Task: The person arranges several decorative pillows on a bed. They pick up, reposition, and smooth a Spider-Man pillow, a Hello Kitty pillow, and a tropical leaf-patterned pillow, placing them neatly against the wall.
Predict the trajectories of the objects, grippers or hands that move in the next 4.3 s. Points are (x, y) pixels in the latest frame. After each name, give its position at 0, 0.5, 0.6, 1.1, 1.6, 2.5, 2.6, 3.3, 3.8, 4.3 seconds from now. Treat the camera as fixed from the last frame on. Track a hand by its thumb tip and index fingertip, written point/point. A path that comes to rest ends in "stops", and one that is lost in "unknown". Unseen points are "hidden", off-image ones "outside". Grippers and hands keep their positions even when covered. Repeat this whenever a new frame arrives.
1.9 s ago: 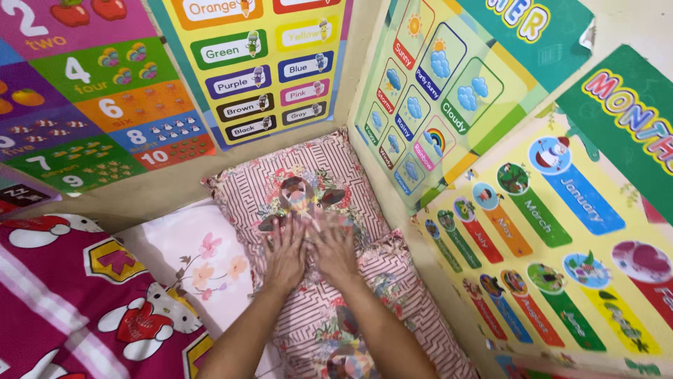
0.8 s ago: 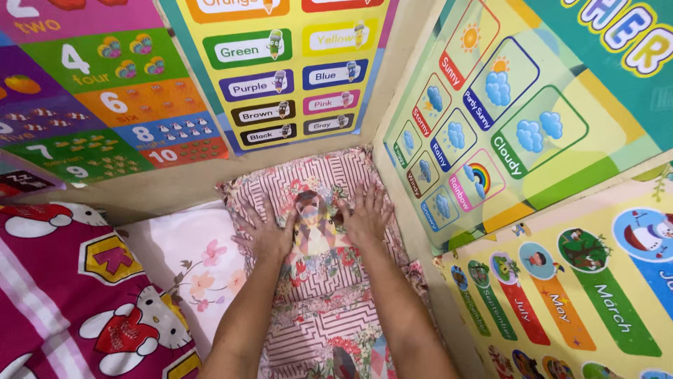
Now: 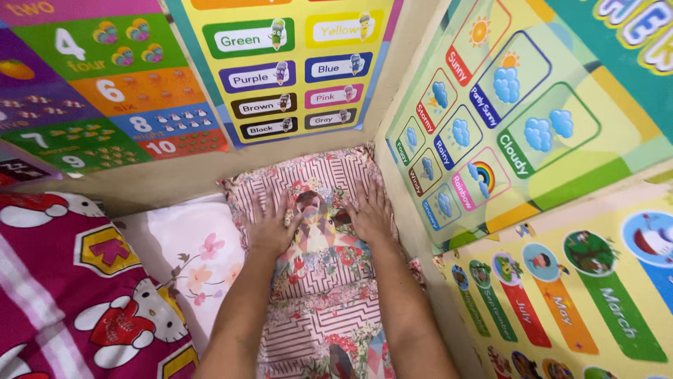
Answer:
magenta Hello Kitty pillow: (53, 263) (53, 263) (53, 263) (53, 263) (53, 263) (53, 263) (53, 263) (53, 263) (7, 298) (88, 335)
magenta Hello Kitty pillow: (91, 371) (91, 371) (91, 371) (91, 371) (91, 371) (91, 371) (91, 371) outside outside outside
left hand: (302, 217)/(286, 192) (293, 272)/(284, 245) (284, 286)/(272, 261) (321, 341)/(311, 304) outside outside outside outside outside outside
right hand: (345, 202)/(360, 178) (333, 255)/(341, 230) (343, 254)/(361, 228) (380, 331)/(397, 300) outside outside outside outside outside outside

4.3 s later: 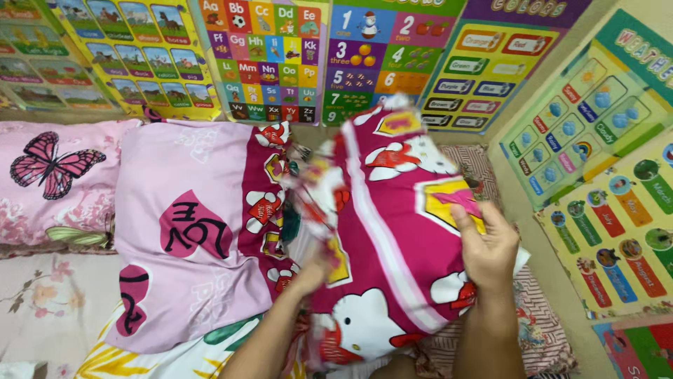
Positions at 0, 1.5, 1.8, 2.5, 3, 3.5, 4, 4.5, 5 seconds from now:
magenta Hello Kitty pillow: (331, 184) (372, 236) (376, 235) (370, 238) stops
magenta Hello Kitty pillow: (394, 247) (379, 351) (376, 353) (348, 361) (348, 361) (348, 361) (348, 361) (348, 361) (360, 348)
pink pillow with LOVE hearts: (195, 232) (195, 232) (212, 228) (71, 234) (5, 261) stops
white pillow with yellow and green tropical leaves: (168, 356) (168, 356) (168, 356) (168, 356) (168, 356) (190, 343) (142, 260) (112, 270) (112, 270)
left hand: (345, 262)/(341, 246) (317, 284)/(303, 269) (299, 298)/(289, 258) outside (209, 317)/(184, 298) (228, 295)/(231, 290) (85, 187)/(77, 202) (244, 236)/(239, 227) (328, 267)/(325, 263)
right hand: (452, 218)/(449, 209) (432, 287)/(442, 287) (435, 295)/(447, 289) (244, 295)/(247, 273) (261, 307)/(269, 288) (283, 308)/(289, 289) (239, 317)/(236, 278) (334, 274)/(341, 265) (420, 275)/(438, 279)

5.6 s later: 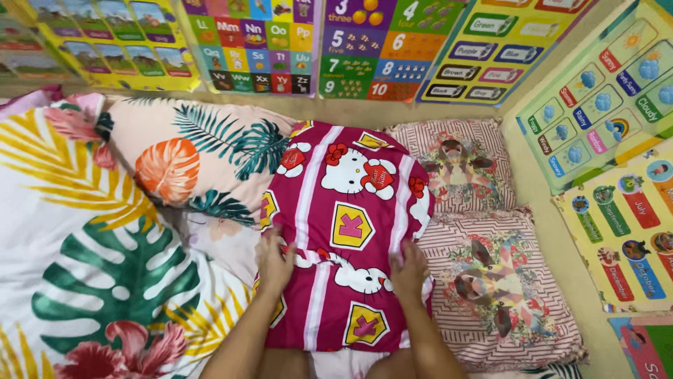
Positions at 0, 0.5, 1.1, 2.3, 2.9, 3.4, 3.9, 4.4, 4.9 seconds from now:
magenta Hello Kitty pillow: (336, 303) (343, 294) (357, 322) (355, 312) (345, 302) (337, 301) (337, 304) (329, 317) (325, 319)
left hand: (296, 246)/(279, 226) (297, 258)/(295, 255) (307, 296)/(295, 296) (291, 310)/(284, 306) (279, 250)/(283, 250) (282, 241)/(270, 238) (279, 275)/(273, 283) (260, 280)/(253, 281) (339, 306)/(335, 276)
right hand: (392, 254)/(406, 241) (381, 272)/(381, 270) (409, 315)/(417, 304) (441, 269)/(440, 271) (436, 268)/(434, 267) (420, 268)/(423, 258) (410, 304)/(411, 304) (417, 332)/(423, 330) (343, 316)/(352, 287)

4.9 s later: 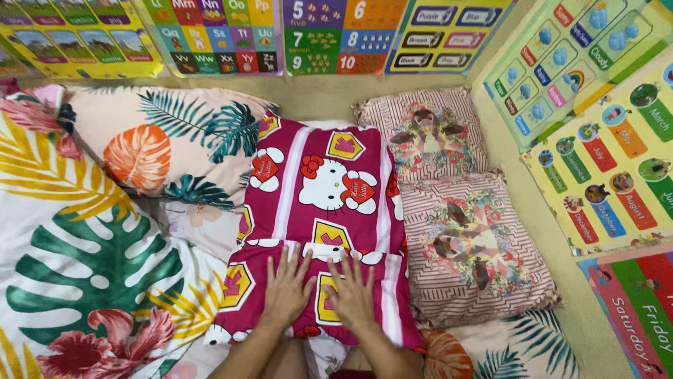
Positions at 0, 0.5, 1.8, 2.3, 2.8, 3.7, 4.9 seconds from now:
left hand: (318, 278)/(311, 250) (265, 290)/(238, 263) (312, 252)/(301, 226) (308, 192)/(302, 171) (281, 178)/(267, 156) (275, 130)/(277, 139) (243, 95)/(246, 108)
right hand: (322, 287)/(330, 259) (365, 281)/(384, 260) (328, 255)/(339, 229) (313, 211)/(326, 189) (344, 186)/(361, 171) (370, 136)/(386, 142) (375, 132)/(384, 124)

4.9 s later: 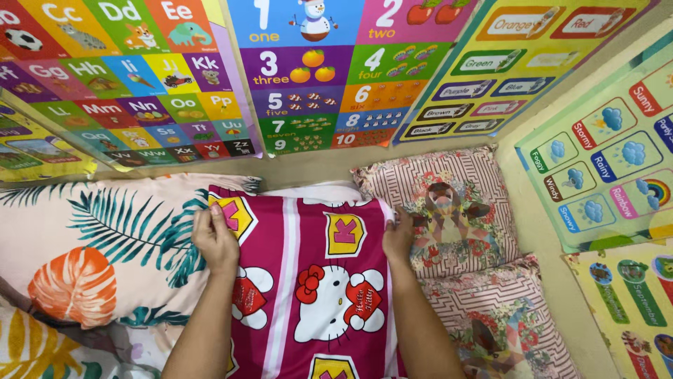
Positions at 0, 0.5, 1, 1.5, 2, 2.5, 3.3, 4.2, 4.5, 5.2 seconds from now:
left hand: (215, 207)/(220, 219) (218, 214)/(224, 206) (220, 196)/(216, 195) (294, 243)/(277, 218) (278, 239)/(263, 216) (287, 269)/(271, 242) (286, 307)/(267, 275) (287, 360)/(269, 328) outside/(288, 372) outside
right hand: (386, 222)/(397, 210) (378, 214)/(384, 218) (389, 220)/(408, 213) (307, 252)/(319, 225) (332, 244)/(351, 224) (338, 266)/(356, 242) (344, 301)/(364, 274) (363, 344)/(382, 318) outside/(316, 377) outside

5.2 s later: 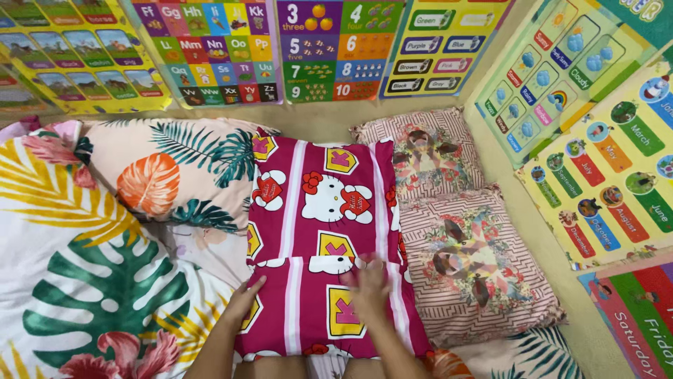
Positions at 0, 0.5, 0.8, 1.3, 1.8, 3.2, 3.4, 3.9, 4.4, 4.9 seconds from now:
magenta Hello Kitty pillow: (321, 307) (336, 297) (320, 234) (386, 228) (327, 247) (318, 246) (315, 249) (315, 256) (317, 248) (318, 250)
left hand: (263, 279)/(255, 280) (275, 263)/(288, 267) (267, 256)/(290, 259) (322, 228)/(337, 225) (280, 189)/(273, 185) (261, 243)/(249, 246) (252, 269)/(245, 278) (243, 289)/(226, 295) (237, 297)/(234, 301) (285, 290)/(271, 273)
right hand: (346, 279)/(360, 257) (294, 313)/(308, 278) (337, 264)/(344, 242) (468, 284)/(467, 270) (408, 296)/(399, 288) (377, 257)/(388, 255) (364, 267)/(383, 251) (337, 297)/(354, 274) (402, 296)/(406, 288) (355, 290)/(361, 267)

